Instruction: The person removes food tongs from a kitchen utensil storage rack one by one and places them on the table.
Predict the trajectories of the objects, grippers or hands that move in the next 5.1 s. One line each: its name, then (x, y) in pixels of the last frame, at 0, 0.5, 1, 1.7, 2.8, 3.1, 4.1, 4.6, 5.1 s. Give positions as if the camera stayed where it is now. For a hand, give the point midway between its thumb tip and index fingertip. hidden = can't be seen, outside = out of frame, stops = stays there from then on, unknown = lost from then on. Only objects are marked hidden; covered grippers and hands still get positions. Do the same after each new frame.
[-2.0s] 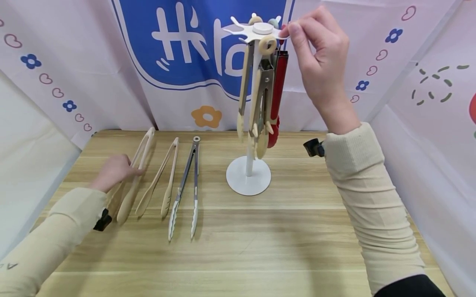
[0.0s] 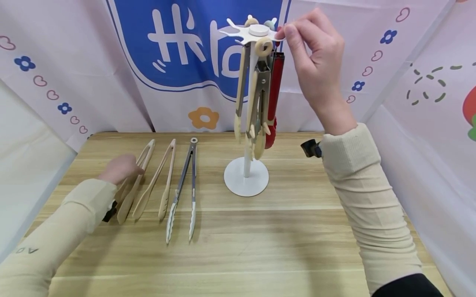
left hand: (135, 173) (152, 154) (169, 150) (190, 124) (218, 67) (224, 48) (240, 42) stops
right hand: (276, 32) (276, 32) (277, 31) (277, 32) (277, 32) (278, 32) (277, 32) (280, 25) (279, 58)

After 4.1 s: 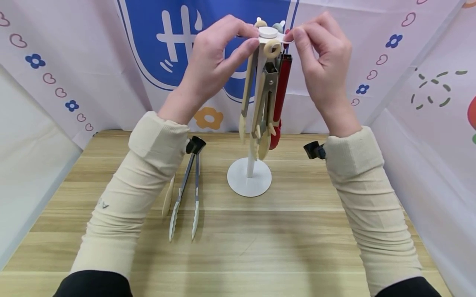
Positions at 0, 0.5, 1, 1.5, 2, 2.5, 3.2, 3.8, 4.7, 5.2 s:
steel tongs with beige tips and ring: (267, 102) (267, 102) (267, 102) (267, 102) (266, 102) (266, 101) (267, 101) (271, 101) (293, 115) (300, 124)
right hand: (286, 34) (289, 28) (288, 60) (265, 99) (258, 117) (255, 125) (257, 123) (260, 124) (282, 134) (290, 139)

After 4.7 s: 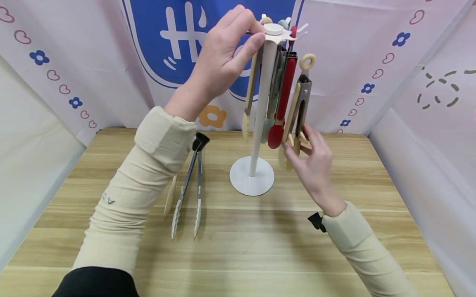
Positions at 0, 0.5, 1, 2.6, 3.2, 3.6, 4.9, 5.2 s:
steel tongs with beige tips and ring: (297, 114) (305, 123) (305, 142) (304, 175) (303, 178) stops
right hand: (285, 133) (293, 139) (296, 149) (296, 179) (296, 179) (295, 180) (283, 114) (279, 111)

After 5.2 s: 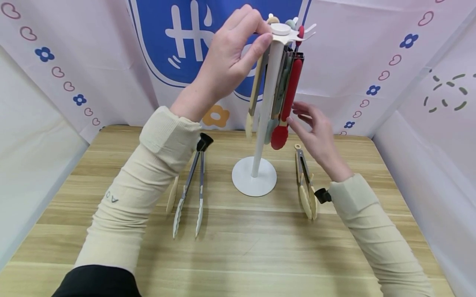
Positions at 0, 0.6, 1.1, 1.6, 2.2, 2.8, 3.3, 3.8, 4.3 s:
red tongs: (290, 90) (290, 90) (291, 90) (297, 86) (308, 81) (321, 87) (329, 100) (333, 114) (333, 131)
right hand: (284, 112) (277, 110) (278, 109) (282, 106) (292, 102) (307, 106) (318, 114) (324, 125) (326, 137)

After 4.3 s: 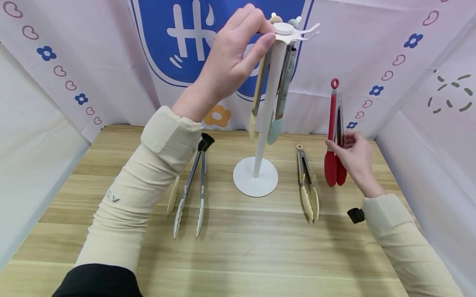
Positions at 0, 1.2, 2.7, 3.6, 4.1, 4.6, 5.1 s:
red tongs: (335, 132) (331, 164) (327, 182) stops
right hand: (329, 138) (325, 165) (319, 184) (317, 170) (314, 139) (316, 112) (321, 98)

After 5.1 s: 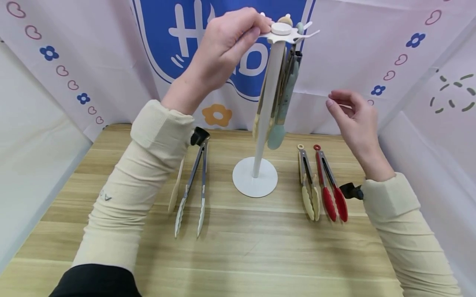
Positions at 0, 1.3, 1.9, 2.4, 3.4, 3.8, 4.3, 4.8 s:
mint green tongs: (287, 89) (287, 89) (287, 91) (287, 91) (290, 91) (294, 86) (299, 85) (312, 86)
right hand: (323, 97) (299, 92) (278, 105) (273, 109) (276, 109) (279, 107) (284, 106) (295, 106)

